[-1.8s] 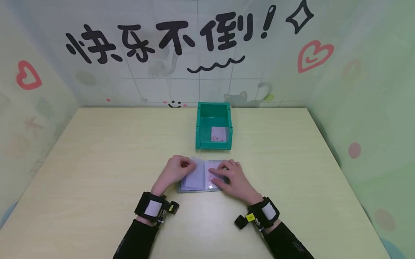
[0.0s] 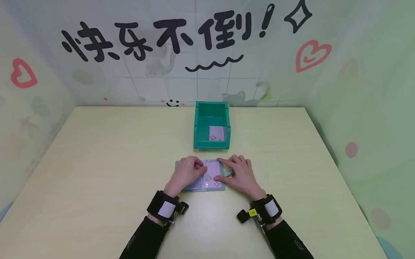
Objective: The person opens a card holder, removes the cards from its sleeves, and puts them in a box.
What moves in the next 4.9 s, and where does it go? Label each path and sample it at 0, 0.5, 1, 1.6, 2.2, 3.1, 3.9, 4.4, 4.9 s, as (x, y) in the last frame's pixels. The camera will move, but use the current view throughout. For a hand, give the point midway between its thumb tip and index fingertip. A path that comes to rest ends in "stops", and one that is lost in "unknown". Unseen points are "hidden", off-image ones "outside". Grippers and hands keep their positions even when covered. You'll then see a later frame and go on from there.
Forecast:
pink floral card: (213, 174) (212, 174) (212, 174) (211, 174) (208, 174) (201, 173) (194, 168) (204, 151) (212, 134)
left hand: (202, 166) (202, 165) (202, 165) (202, 166) (200, 165) (192, 162) (187, 157) (196, 145) (205, 130)

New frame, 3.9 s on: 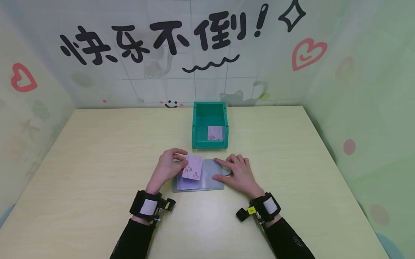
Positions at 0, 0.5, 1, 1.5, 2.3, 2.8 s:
pink floral card: (193, 168) (202, 150) (210, 133) (215, 126) (216, 132) (216, 133)
left hand: (186, 157) (194, 145) (203, 130) (209, 123) (211, 131) (213, 136)

